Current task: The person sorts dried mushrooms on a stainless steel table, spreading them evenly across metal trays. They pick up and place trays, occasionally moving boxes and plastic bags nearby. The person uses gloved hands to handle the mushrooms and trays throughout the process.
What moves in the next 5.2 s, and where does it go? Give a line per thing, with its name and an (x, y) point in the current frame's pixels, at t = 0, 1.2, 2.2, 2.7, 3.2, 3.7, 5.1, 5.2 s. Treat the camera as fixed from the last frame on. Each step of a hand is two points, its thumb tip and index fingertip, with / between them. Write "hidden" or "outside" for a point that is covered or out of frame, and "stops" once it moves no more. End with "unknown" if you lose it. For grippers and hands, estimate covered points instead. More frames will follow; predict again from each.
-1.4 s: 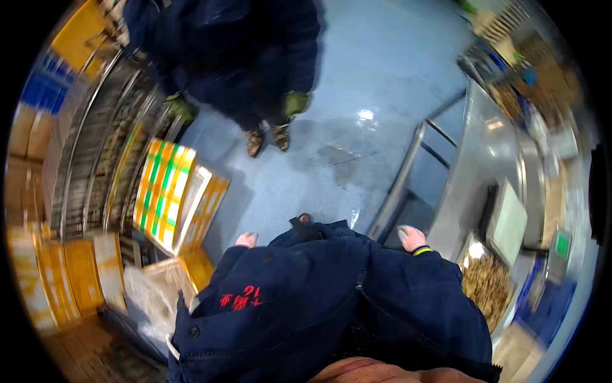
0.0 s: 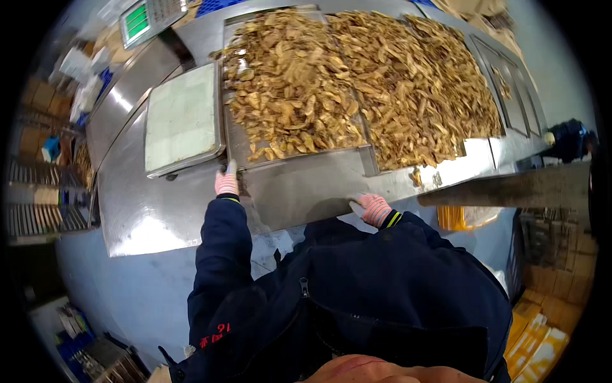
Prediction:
metal tray of dried mushrooms: (292, 86) (299, 85) (293, 81) (296, 82) (297, 84) (319, 93) (308, 82) (309, 79)
left hand: (234, 165)/(226, 166) (225, 170)/(227, 177) (252, 174)/(259, 183) (255, 177)/(263, 188) (277, 168)/(283, 181) (238, 120)/(249, 129) (212, 70)/(215, 70) (211, 70)/(214, 69)
right hand: (350, 206)/(348, 200) (449, 151)/(453, 144) (357, 168)/(347, 172) (355, 154)/(347, 158) (350, 156)/(347, 157) (403, 128)/(401, 132) (422, 128)/(419, 131) (423, 127)/(421, 131)

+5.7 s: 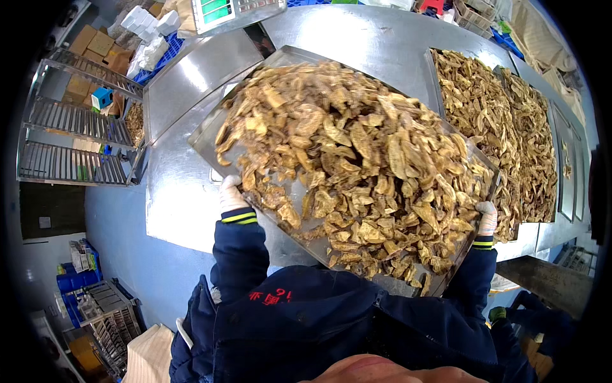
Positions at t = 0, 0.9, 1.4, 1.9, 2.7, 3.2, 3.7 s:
metal tray of dried mushrooms: (352, 168) (322, 161) (310, 153) (298, 153) stops
dried mushroom piece: hidden (302, 63) (302, 63) (302, 63) (302, 63) (305, 70) (358, 49)
left hand: (234, 177)/(240, 170) (219, 229)/(220, 220) (227, 225)/(228, 220) (218, 257)/(232, 249) (228, 254)/(236, 250) (227, 253)/(238, 249) (229, 239)/(239, 238)
right hand: (478, 204)/(474, 206) (436, 124)/(433, 127) (418, 110)/(414, 110) (358, 84)/(347, 76) (336, 67)/(335, 60) (334, 74)/(335, 73) (396, 80)/(401, 70)

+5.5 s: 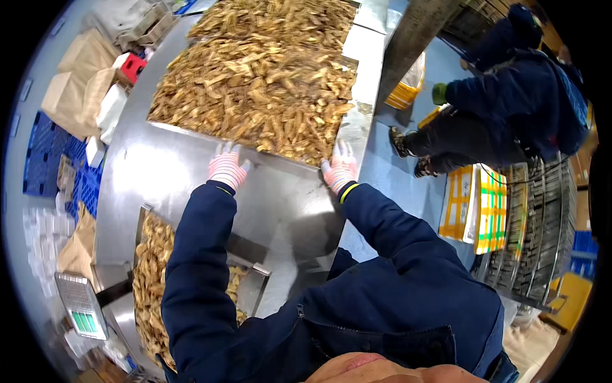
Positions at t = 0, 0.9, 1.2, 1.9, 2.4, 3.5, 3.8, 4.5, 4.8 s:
handful of dried mushrooms: hidden hidden hidden (240, 69) (139, 170) hidden hidden hidden hidden
handful of dried mushrooms: hidden hidden hidden hidden hidden hidden hidden (259, 86) (243, 57)
left hand: (246, 164)/(236, 146) (254, 157)/(237, 158) (245, 123)/(235, 117) (248, 76)/(230, 57) (150, 179)/(124, 160) (172, 191)/(133, 160) (231, 124)/(208, 96) (271, 97)/(254, 81) (249, 76)/(227, 53)
right hand: (323, 161)/(338, 142) (340, 180)/(353, 156) (366, 153)/(366, 138) (256, 75)/(240, 59) (169, 158)/(134, 156) (288, 98)/(279, 68) (302, 97)/(297, 68) (274, 89)/(263, 71) (256, 65)/(239, 43)

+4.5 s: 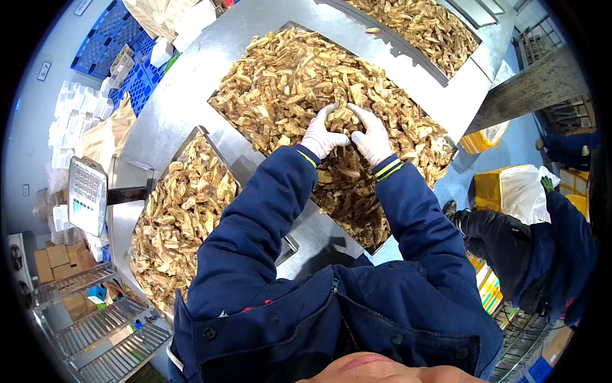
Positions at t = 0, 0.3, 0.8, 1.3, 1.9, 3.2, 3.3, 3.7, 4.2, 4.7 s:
handful of dried mushrooms: (342, 120) (340, 106) (157, 221) hidden hidden hidden hidden hidden hidden hidden
handful of dried mushrooms: hidden hidden hidden hidden hidden hidden hidden (185, 219) (187, 172) (337, 100)
left hand: (349, 140)/(339, 106) (338, 133)/(323, 86) (166, 240)/(141, 218) (142, 258)/(133, 250) (146, 260)/(139, 250) (146, 265)/(143, 255) (150, 264)/(142, 254) (195, 229)/(173, 210) (205, 175)/(186, 156) (314, 128)/(310, 112)
right hand: (356, 132)/(353, 105) (351, 124)/(342, 86) (180, 217)/(151, 201) (176, 210)/(144, 193) (174, 216)/(143, 198) (196, 202)/(178, 182) (196, 220)/(173, 193) (192, 221)/(173, 204) (186, 176)/(164, 162) (370, 94)/(357, 74)

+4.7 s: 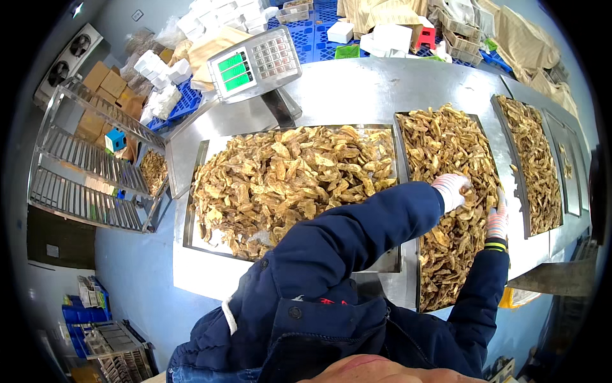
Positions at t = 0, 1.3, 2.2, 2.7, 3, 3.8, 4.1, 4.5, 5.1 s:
left hand: (461, 201)/(463, 189) (270, 180)/(276, 157) (321, 243)/(325, 221) (237, 238)/(237, 224) (237, 240)/(240, 230) (233, 195)/(222, 171) (248, 209)/(244, 184) (233, 191)/(224, 172) (237, 193)/(232, 170)
right hand: (494, 207)/(498, 189) (395, 180)/(390, 158) (474, 172)/(473, 155) (443, 202)/(446, 189) (463, 248)/(466, 242) (456, 204)/(455, 195) (275, 179)/(271, 154) (257, 195)/(249, 174) (248, 197)/(250, 177)

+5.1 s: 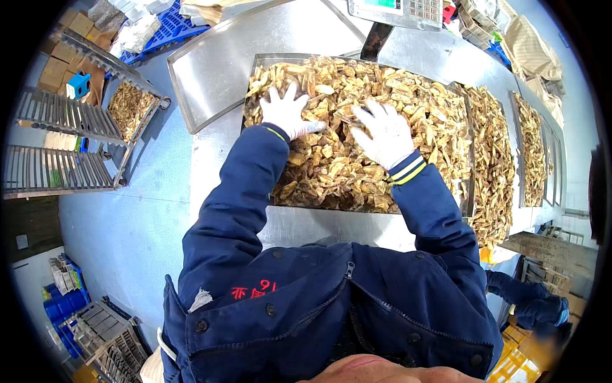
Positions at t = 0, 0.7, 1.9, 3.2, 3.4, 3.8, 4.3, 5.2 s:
left hand: (322, 125)/(304, 95) (287, 100)/(284, 81) (339, 170)/(344, 147) (341, 185)/(343, 150) (345, 190)/(347, 153) (334, 176)/(326, 132) (367, 162)/(354, 125) (343, 180)/(336, 149)
right hand: (355, 132)/(356, 108) (310, 117)/(305, 91) (389, 140)/(397, 115) (435, 184)/(443, 165) (437, 192)/(443, 175) (446, 177)/(458, 159) (377, 143)/(382, 115) (351, 140)/(356, 123)

